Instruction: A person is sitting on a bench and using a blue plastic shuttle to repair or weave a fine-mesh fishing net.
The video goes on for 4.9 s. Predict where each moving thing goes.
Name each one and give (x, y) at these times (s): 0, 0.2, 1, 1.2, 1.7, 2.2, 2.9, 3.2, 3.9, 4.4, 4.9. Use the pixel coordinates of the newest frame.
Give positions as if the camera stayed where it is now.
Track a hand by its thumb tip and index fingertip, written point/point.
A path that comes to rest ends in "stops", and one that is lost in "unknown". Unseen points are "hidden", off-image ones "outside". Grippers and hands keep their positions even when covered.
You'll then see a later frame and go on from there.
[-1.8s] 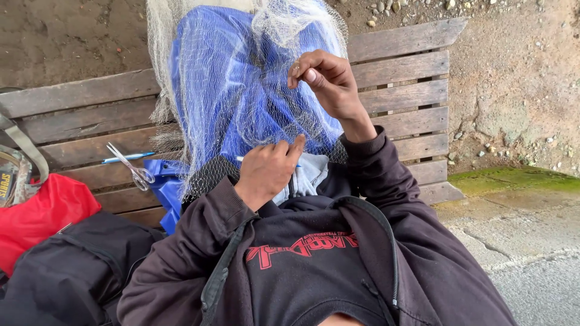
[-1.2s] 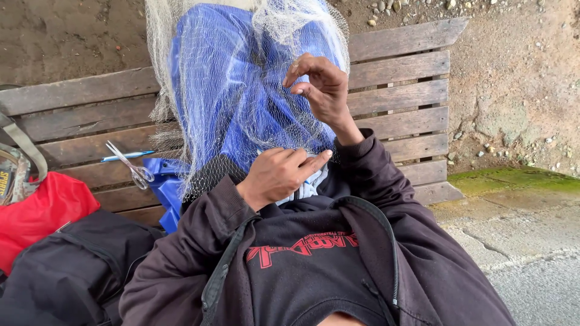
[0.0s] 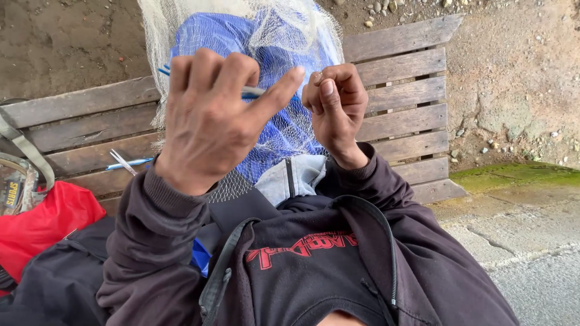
blue plastic netting shuttle: (246, 91) (264, 85) (309, 75) (340, 156) (264, 82) (252, 163) (244, 143) (244, 142) (249, 121) (256, 91) (267, 80)
white fine-mesh fishing net: (263, 72) (265, 49) (231, 71) (253, 77) (245, 72) (248, 76) (247, 77) (250, 78) (245, 78) (252, 44) (249, 39)
left hand: (264, 72)/(298, 67) (276, 75)/(281, 82) (322, 76)/(324, 93) (359, 146)/(372, 163) (317, 101)/(317, 110) (267, 186)/(288, 132) (290, 144)/(305, 122) (290, 143)/(305, 124) (245, 117)/(260, 99) (274, 87)/(294, 85) (277, 69)/(280, 76)
right hand: (328, 84)/(322, 85) (330, 85)/(326, 88) (313, 92)/(309, 92) (314, 62)/(312, 67) (322, 64)/(315, 62) (308, 55)/(303, 55) (300, 68)/(296, 69) (298, 73)/(293, 75) (338, 70)/(325, 76) (330, 75)/(319, 78) (324, 82)/(312, 81)

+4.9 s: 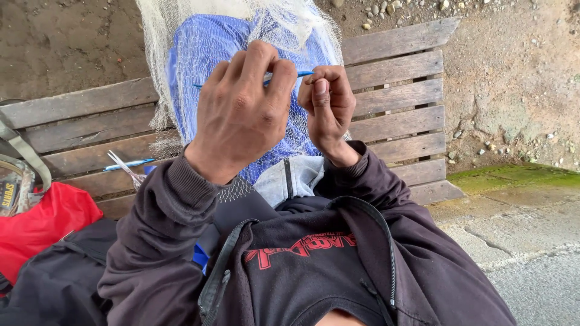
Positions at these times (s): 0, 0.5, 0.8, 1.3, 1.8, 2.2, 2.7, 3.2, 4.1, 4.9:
blue plastic netting shuttle: (266, 80) (294, 79) (333, 134) (249, 83) (264, 107) (243, 158) (257, 153) (237, 142) (232, 138) (217, 119)
white fine-mesh fishing net: (248, 40) (236, 70) (248, 77) (241, 68) (243, 66) (245, 71) (246, 77) (249, 77) (247, 79) (244, 80)
left hand: (276, 69)/(279, 76) (323, 86)/(320, 45) (345, 137)/(357, 148) (313, 96)/(307, 103) (329, 110)/(306, 100) (219, 177)/(289, 129) (288, 140)/(303, 124) (287, 140)/(294, 125) (288, 141)/(289, 124) (300, 167)/(321, 149)
right hand: (323, 83)/(311, 82) (320, 92)/(307, 90) (305, 67)/(296, 71) (308, 63)/(300, 68) (315, 64)/(311, 68) (309, 54)/(308, 54) (300, 63)/(299, 63) (292, 72)/(289, 73) (291, 75)/(289, 76) (285, 94)/(294, 68)

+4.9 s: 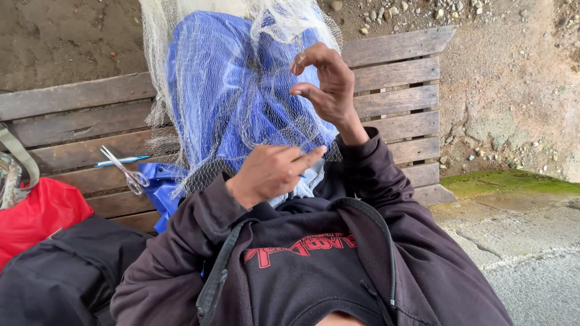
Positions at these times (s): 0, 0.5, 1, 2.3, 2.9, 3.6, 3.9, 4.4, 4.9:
blue plastic netting shuttle: (221, 117) (209, 97) (246, 66) (308, 76) (310, 75) (266, 82) (307, 113) (303, 170) hidden
white fine-mesh fishing net: (252, 78) (257, 76) (277, 36) (260, 46) (230, 68) (250, 64) (254, 72) (251, 75) (252, 76)
left hand: (302, 167)/(323, 150) (214, 82)/(225, 63) (297, 74)/(336, 54) (305, 75)/(304, 73) (352, 70)/(343, 63) (329, 89)/(319, 102) (346, 118)/(355, 113) (307, 166)/(314, 137) (291, 136)/(304, 116)
right hand: (293, 93)/(303, 67) (348, 69)/(334, 75) (338, 79)/(325, 80) (341, 81)/(328, 83) (334, 82)/(321, 100) (336, 61)/(325, 66) (343, 56)/(340, 71) (325, 51)/(317, 57) (308, 64)/(303, 64)

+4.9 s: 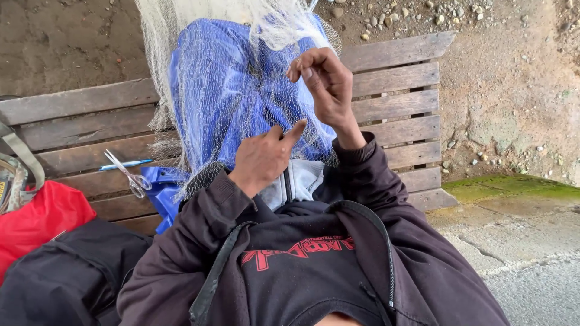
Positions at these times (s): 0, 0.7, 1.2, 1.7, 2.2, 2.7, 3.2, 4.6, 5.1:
blue plastic netting shuttle: hidden hidden hidden (207, 105) (294, 79) (319, 81) (322, 66) hidden (238, 73)
white fine-mesh fishing net: (250, 81) (253, 82) (252, 81) (256, 78) (250, 52) (251, 68) (233, 72) (281, 135) (254, 40)
left hand: (290, 140)/(303, 120) (286, 149)/(302, 122) (303, 161)/(325, 150) (218, 107)/(219, 73) (291, 77)/(291, 82) (317, 83)/(322, 85) (302, 76)/(308, 75) unknown
right hand: (306, 69)/(301, 70) (297, 79)/(292, 78) (292, 87)/(296, 73) (342, 72)/(330, 79) (335, 81)/(330, 81) (340, 87)/(343, 83) (334, 70)/(336, 68) (321, 70)/(315, 56) (315, 60)/(312, 58)

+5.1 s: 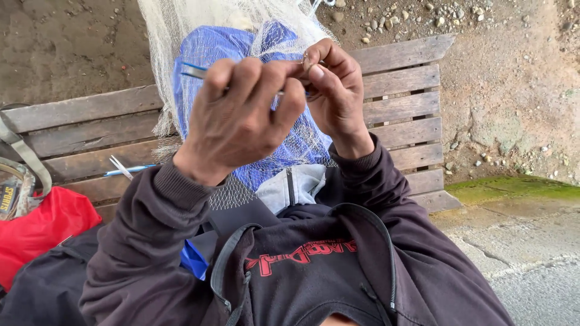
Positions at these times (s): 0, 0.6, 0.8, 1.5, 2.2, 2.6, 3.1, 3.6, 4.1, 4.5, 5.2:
blue plastic netting shuttle: (237, 81) (256, 113) (228, 108) (169, 122) (157, 183) (237, 224) (231, 138) (229, 132) (252, 184) (229, 184) (241, 182)
white fine-mesh fishing net: (254, 49) (280, 121) (270, 92) (262, 80) (254, 87) (253, 87) (253, 86) (253, 88) (219, 89) (233, 86) (242, 85)
left hand: (297, 81)/(290, 87) (276, 96)/(300, 52) (252, 93)/(268, 49) (250, 116)/(271, 121) (223, 158)/(247, 166) (259, 196)/(267, 196) (275, 152)/(276, 152) (270, 156)/(262, 163) (267, 167)/(279, 159) (243, 162)/(262, 157) (252, 168)/(274, 158)
right hand: (313, 67)/(311, 65) (311, 67)/(312, 69) (311, 69)/(310, 70) (303, 78)/(305, 79) (290, 88)/(293, 90) (292, 85)/(295, 88) (281, 90)/(284, 93) (279, 92)/(282, 96) (290, 35)/(226, 78) (306, 25)/(286, 0) (303, 84)/(350, 12)

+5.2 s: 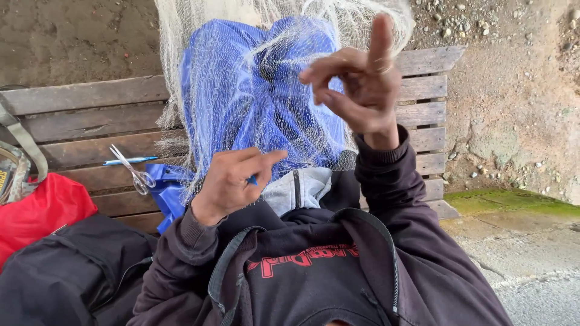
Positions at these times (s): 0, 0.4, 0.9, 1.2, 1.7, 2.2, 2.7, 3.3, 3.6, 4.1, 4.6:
blue plastic netting shuttle: (251, 180) (157, 117) (260, 54) (270, 47) (277, 48) (299, 81) (306, 77) (299, 189) (283, 148) (293, 155) (308, 177)
white fine-mesh fishing net: (265, 81) (267, 84) (297, 120) (297, 119) (297, 115) (290, 123) (219, 88) (264, 87) (260, 85) (265, 85) (259, 89)
left hand: (262, 166)/(286, 158) (178, 124)/(184, 114) (289, 35)/(280, 57) (296, 27)/(290, 55) (303, 35)/(293, 54) (315, 69)/(303, 66) (343, 77)/(333, 77) (327, 178)/(320, 148) (294, 134)/(291, 110) (309, 146)/(316, 131) (312, 161)/(323, 142)
right hand: (325, 86)/(385, 16) (325, 78)/(387, 24) (322, 97)/(378, 27) (326, 100)/(379, 30) (325, 100)/(377, 34) (324, 108)/(371, 36) (315, 97)/(337, 29) (315, 87)/(341, 16) (308, 101)/(325, 45) (321, 92)/(317, 94) (319, 116)/(317, 114)

